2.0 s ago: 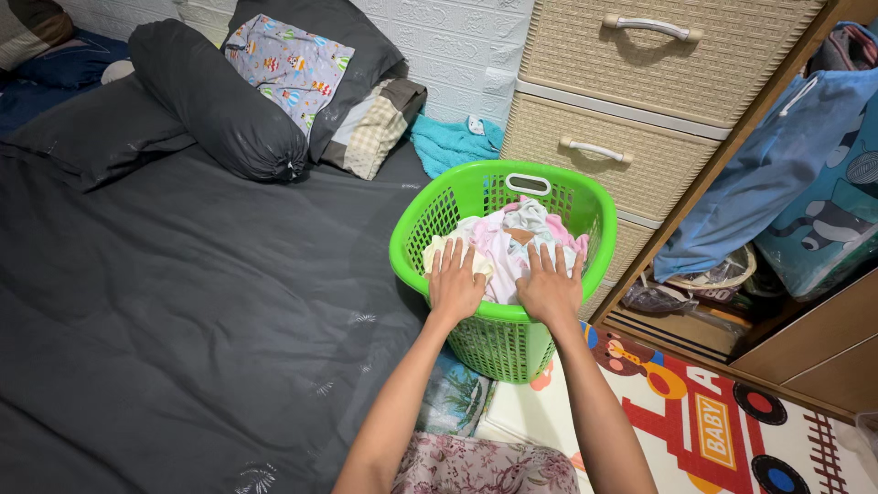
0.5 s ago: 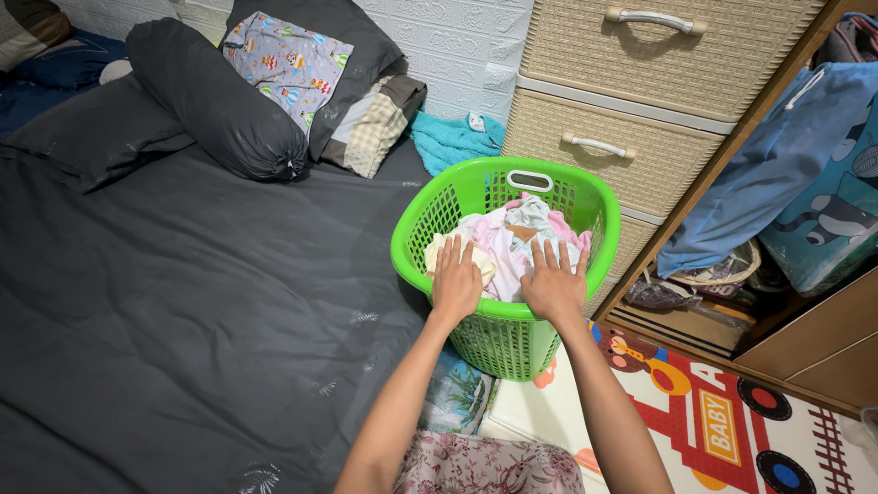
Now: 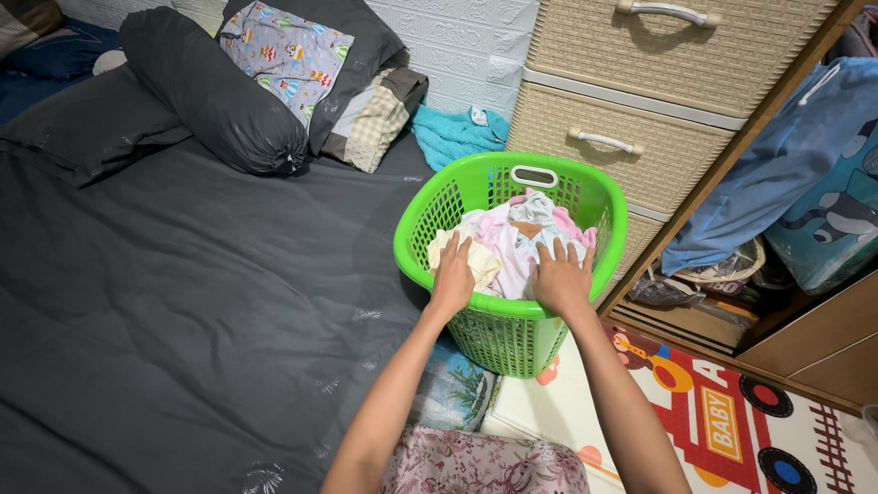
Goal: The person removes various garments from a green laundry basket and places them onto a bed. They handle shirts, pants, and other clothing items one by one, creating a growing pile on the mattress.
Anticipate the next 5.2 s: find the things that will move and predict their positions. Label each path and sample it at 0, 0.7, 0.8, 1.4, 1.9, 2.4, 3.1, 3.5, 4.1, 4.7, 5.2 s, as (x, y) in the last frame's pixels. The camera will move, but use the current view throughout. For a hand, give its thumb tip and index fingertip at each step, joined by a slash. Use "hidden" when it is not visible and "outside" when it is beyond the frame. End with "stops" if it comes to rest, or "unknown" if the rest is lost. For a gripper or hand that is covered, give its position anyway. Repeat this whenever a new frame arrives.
cream baby garment: (473, 258) (449, 247) (449, 242) (425, 184) (295, 242) (260, 267) (257, 310) stops
pale pink baby garment: (509, 254) (509, 254) (509, 254) (509, 254) (509, 254) (509, 254) (492, 242) (482, 249) (463, 218) (403, 181) (278, 236)
left hand: (460, 269)/(466, 241) (429, 246)/(430, 223) (431, 244)/(429, 220) (421, 204)/(422, 193) (298, 209)/(287, 208) (304, 282)/(292, 264) (493, 259)/(480, 246) (460, 238)/(459, 243) (430, 181)/(441, 179) (391, 220)/(388, 205) (289, 260)/(259, 243)
right hand: (537, 267)/(541, 241) (473, 276)/(479, 262) (469, 247)/(471, 241) (500, 135)/(507, 125) (328, 230)/(332, 212) (334, 257)/(329, 241) (498, 243)/(503, 216) (498, 274)/(504, 239) (497, 218)/(508, 192) (425, 160)/(423, 157) (327, 237)/(336, 227)

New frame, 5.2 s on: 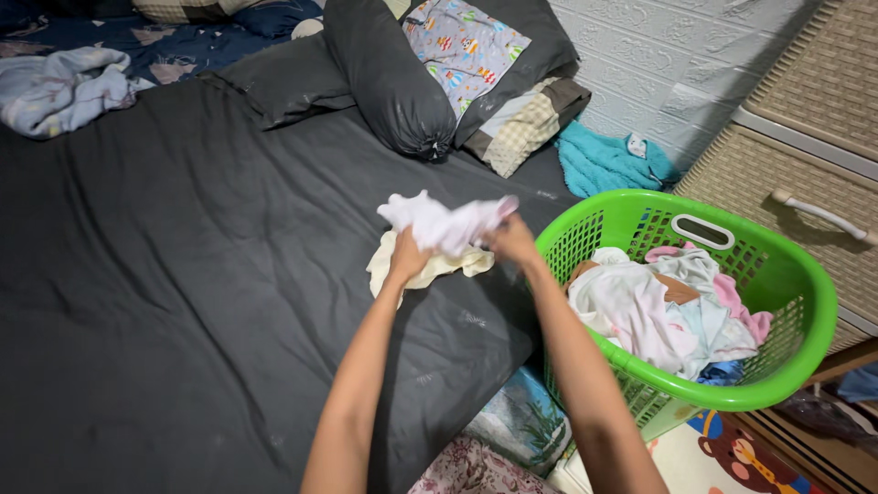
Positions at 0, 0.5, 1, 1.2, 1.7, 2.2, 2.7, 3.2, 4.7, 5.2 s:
pale pink baby garment: (446, 222) (432, 249) (458, 252) (458, 252) (458, 252) (458, 252) (458, 252) (458, 252) hidden hidden
pinkish-white baby garment: (626, 307) (626, 307) (641, 303) (644, 308) (712, 257) (516, 223) (424, 244) (413, 246) stops
white baby garment: hidden hidden hidden hidden hidden (635, 307) (635, 307) (650, 318) (574, 248) (466, 212)
left hand: (434, 244)/(411, 219) (503, 271)/(490, 247) (623, 292)/(624, 267) (625, 307)/(622, 269) (665, 260)/(667, 241) (504, 192)/(507, 183) (486, 253)/(484, 233) (626, 286)/(627, 272) (502, 184)/(503, 195) (427, 187)/(421, 178)
right hand: (480, 233)/(489, 225) (536, 255)/(542, 244) (659, 304)/(670, 284) (663, 281)/(676, 283) (816, 180)/(798, 186) (538, 230)/(537, 216) (519, 258)/(538, 225) (660, 304)/(670, 291) (653, 221)/(661, 209) (531, 214)/(535, 201)

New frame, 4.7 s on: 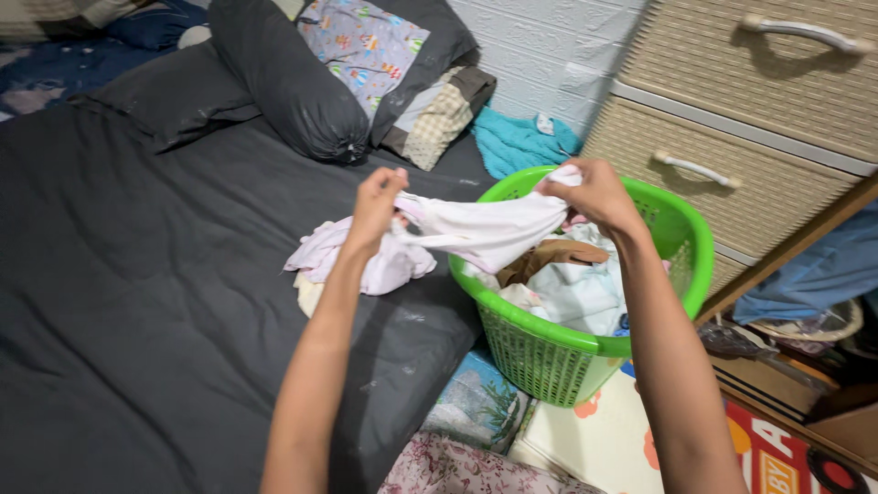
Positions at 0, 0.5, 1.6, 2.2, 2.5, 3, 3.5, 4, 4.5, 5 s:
white baby garment: (487, 226) (386, 206) (381, 251) stops
brown baby garment: (556, 255) (556, 255) (536, 222) (572, 176) (584, 192) (569, 225) (558, 228) (548, 217) (555, 199) outside
light blue baby garment: (579, 294) (579, 294) (579, 294) (579, 294) (579, 294) (579, 294) (579, 294) (545, 299) (531, 289) (541, 131)
left hand: (405, 173)/(409, 184) (333, 186)/(326, 177) (538, 216)/(538, 210) (571, 193)/(565, 198) (576, 202)/(569, 217) (567, 235)/(562, 242) (551, 281)/(554, 253) (519, 238)/(517, 237) (556, 197)/(546, 193) (526, 202)/(498, 157)
right hand: (545, 191)/(552, 178) (441, 199)/(445, 185) (571, 237)/(567, 233) (593, 190)/(599, 187) (610, 211)/(616, 211) (581, 264)/(583, 250) (622, 243)/(636, 244) (578, 280)/(571, 266) (540, 277)/(544, 264) (575, 98)/(563, 94)

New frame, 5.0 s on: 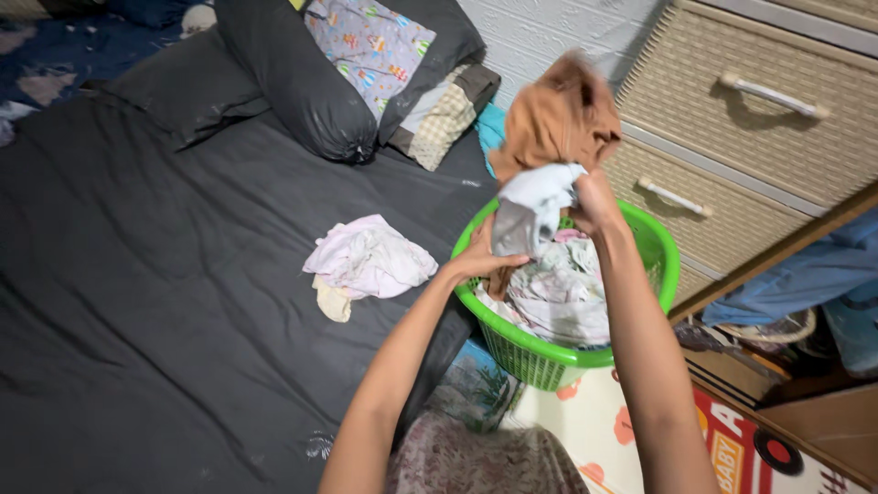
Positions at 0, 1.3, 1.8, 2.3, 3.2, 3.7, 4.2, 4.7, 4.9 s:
brown baby garment: (560, 121) (449, 215) stops
light blue baby garment: (532, 203) (391, 211) stops
white garment with pink trim: (562, 295) (540, 286) (553, 274) (508, 188) (416, 215) (416, 215) (416, 215) hidden hidden
white and lilac garment: hidden hidden hidden hidden (542, 302) (543, 302) (509, 239) (426, 206) (417, 222)
left hand: (518, 258)/(495, 210) (516, 284)/(512, 283) (530, 287)/(518, 263) (498, 211)/(490, 199) (498, 254)/(498, 240) (517, 284)/(518, 249) (490, 249)/(491, 231) (424, 208)/(407, 188) (450, 240)/(453, 238)
right hand: (562, 173)/(552, 168) (537, 319)/(539, 275) (557, 247)/(565, 244) (521, 207)/(534, 188) (521, 259)/(522, 249) (544, 282)/(545, 279) (522, 212)/(533, 202) (445, 204)/(453, 190) (468, 232)/(472, 221)

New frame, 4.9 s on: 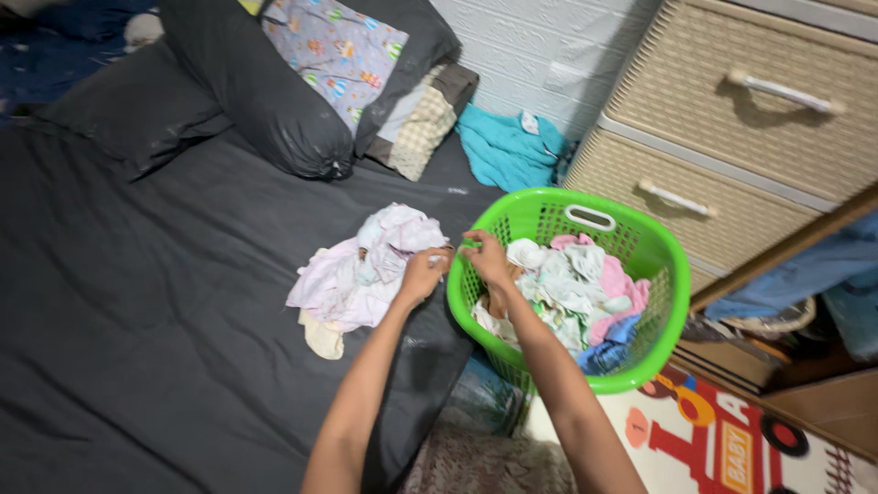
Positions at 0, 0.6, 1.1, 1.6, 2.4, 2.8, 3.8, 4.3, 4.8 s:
white garment with green leaf print: (560, 322) (539, 315) (558, 272) (519, 307) (483, 312) (373, 283) (322, 296) stops
white garment with coral trim: hidden hidden hidden hidden hidden hidden (488, 316) (514, 324) (542, 275)
left hand: (445, 262)/(447, 258) (505, 295)/(495, 278) (545, 309)/(519, 254) (492, 275)/(489, 277) (479, 262)/(485, 239) (340, 242)/(343, 224) (441, 279)/(441, 263) (499, 295)/(499, 283) (504, 291)/(507, 278)
right hand: (463, 251)/(466, 238) (537, 292)/(536, 280) (571, 215)/(564, 215) (553, 323)/(562, 316) (485, 289)/(477, 241) (369, 219)/(370, 188) (449, 277)/(443, 268) (503, 310)/(507, 307) (588, 219)/(574, 222)

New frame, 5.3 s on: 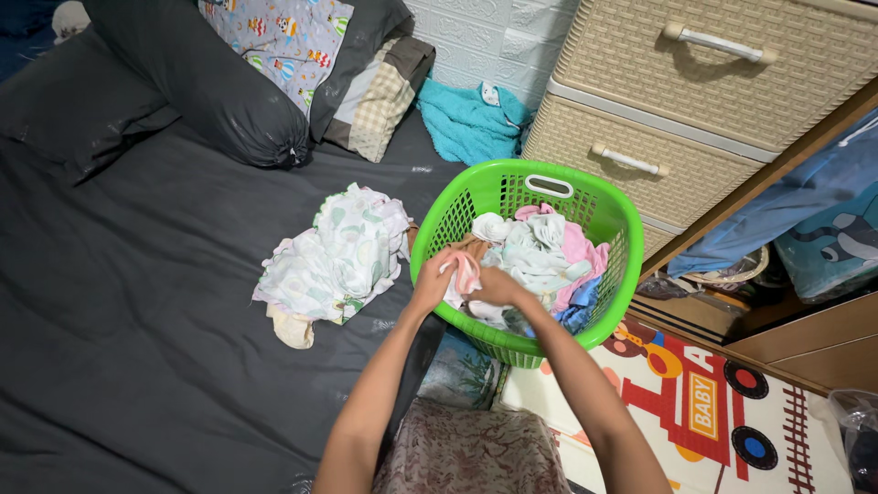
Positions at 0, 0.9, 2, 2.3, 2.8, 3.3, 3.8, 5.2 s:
white garment with coral trim: (462, 274) (353, 232) (338, 249) (338, 249) (338, 249) (338, 249) (338, 249) hidden
white and peach baby garment: hidden hidden (474, 312) (474, 312) (477, 298) (477, 309) (499, 263) (330, 246)
left hand: (456, 262)/(458, 257) (298, 220)/(293, 187) (411, 266)/(402, 248) (465, 266)/(462, 249) (462, 279)/(463, 266) (463, 288)/(464, 281) (483, 272)/(474, 263) (337, 314)/(329, 278)
right hand: (467, 303)/(470, 279) (391, 177)/(386, 185) (457, 248)/(459, 245) (479, 289)/(472, 288) (493, 265)/(482, 267) (473, 310)/(469, 306) (527, 221)/(534, 227) (378, 261)/(377, 252)

